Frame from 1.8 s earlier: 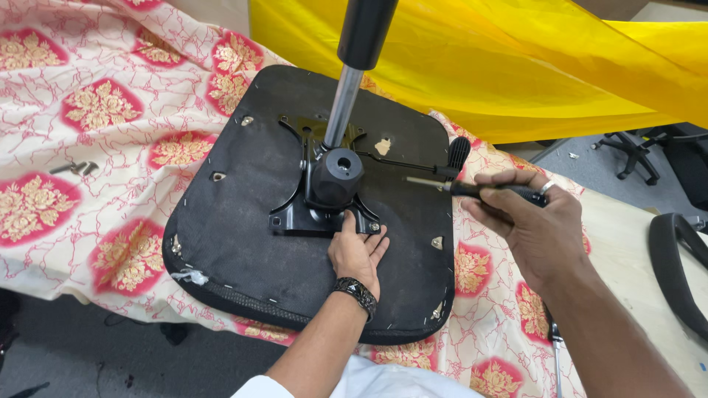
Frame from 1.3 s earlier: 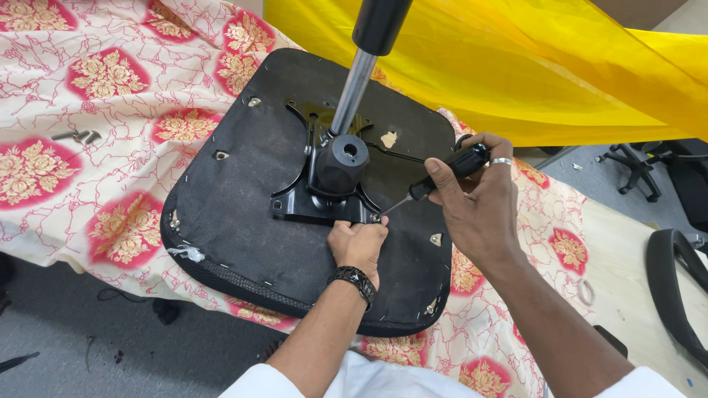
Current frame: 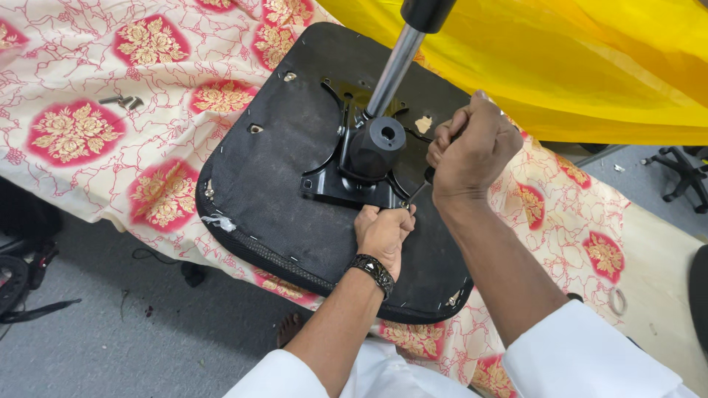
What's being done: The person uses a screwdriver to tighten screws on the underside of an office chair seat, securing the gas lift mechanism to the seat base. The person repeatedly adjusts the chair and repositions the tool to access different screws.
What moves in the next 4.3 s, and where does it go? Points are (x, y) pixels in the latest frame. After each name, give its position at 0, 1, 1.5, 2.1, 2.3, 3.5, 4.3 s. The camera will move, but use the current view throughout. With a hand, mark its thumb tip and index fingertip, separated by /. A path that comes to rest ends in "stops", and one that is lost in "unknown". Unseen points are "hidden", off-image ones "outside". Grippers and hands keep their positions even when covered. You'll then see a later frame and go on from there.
black-handled screwdriver: (431, 174) (442, 183) (452, 177) (440, 180) (440, 173) (448, 175) (443, 186)
left hand: (408, 219)/(395, 209) (374, 191)/(398, 212) (377, 191)/(400, 208) (380, 194)/(396, 209) (379, 196)/(396, 210) (380, 194)/(397, 204) (376, 198)/(395, 207)
right hand: (480, 101)/(461, 137) (512, 98)/(486, 141) (527, 98)/(491, 138) (522, 84)/(485, 135) (469, 72)/(484, 128) (465, 184)/(469, 165) (466, 196)/(455, 176)

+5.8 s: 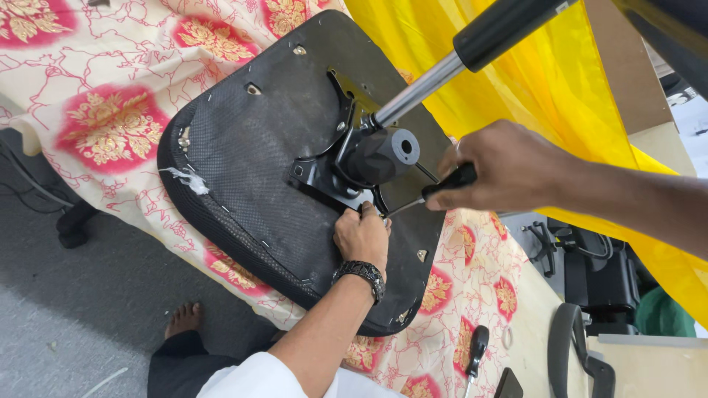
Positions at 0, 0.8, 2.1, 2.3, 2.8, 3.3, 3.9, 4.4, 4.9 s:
black-handled screwdriver: (434, 192) (440, 199) (439, 194) (446, 191) (437, 203) (441, 203) (437, 181) (452, 187) (441, 199)
right hand: (441, 199)/(450, 176) (448, 176)/(459, 166) (457, 208)/(439, 169) (441, 183)/(455, 187) (451, 216)/(456, 191) (460, 218)/(460, 196) (454, 191)/(471, 172) (453, 181)/(475, 183) (450, 217)/(462, 189)

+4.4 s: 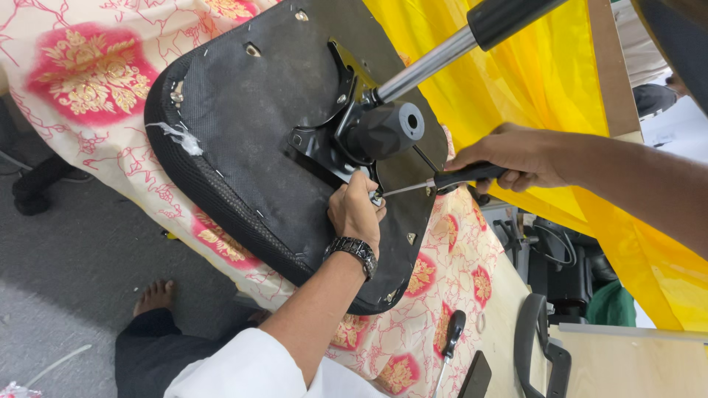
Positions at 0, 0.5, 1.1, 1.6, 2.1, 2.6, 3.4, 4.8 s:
black-handled screwdriver: (444, 180) (434, 189) (437, 193) (443, 180) (434, 187) (441, 186) stops
right hand: (446, 173)/(465, 178) (441, 208)/(455, 181) (458, 209)/(464, 193) (453, 168)/(467, 182) (463, 192)/(448, 174) (442, 177)/(465, 199) (444, 175)/(461, 175) (455, 202)/(451, 170)

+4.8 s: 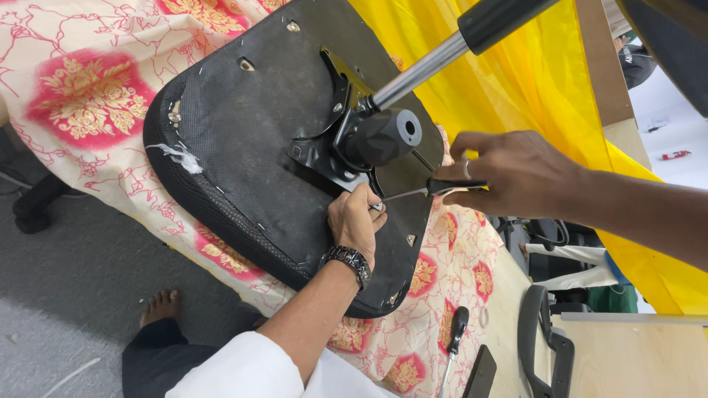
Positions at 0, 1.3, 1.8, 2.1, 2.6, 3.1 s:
black-handled screwdriver: (437, 187) (442, 192) (447, 189) (440, 191) (446, 185) (441, 204)
right hand: (453, 206)/(448, 175) (456, 203)/(453, 179) (450, 184)/(475, 197) (453, 204)/(454, 179) (452, 179)/(473, 187) (467, 216)/(460, 192)

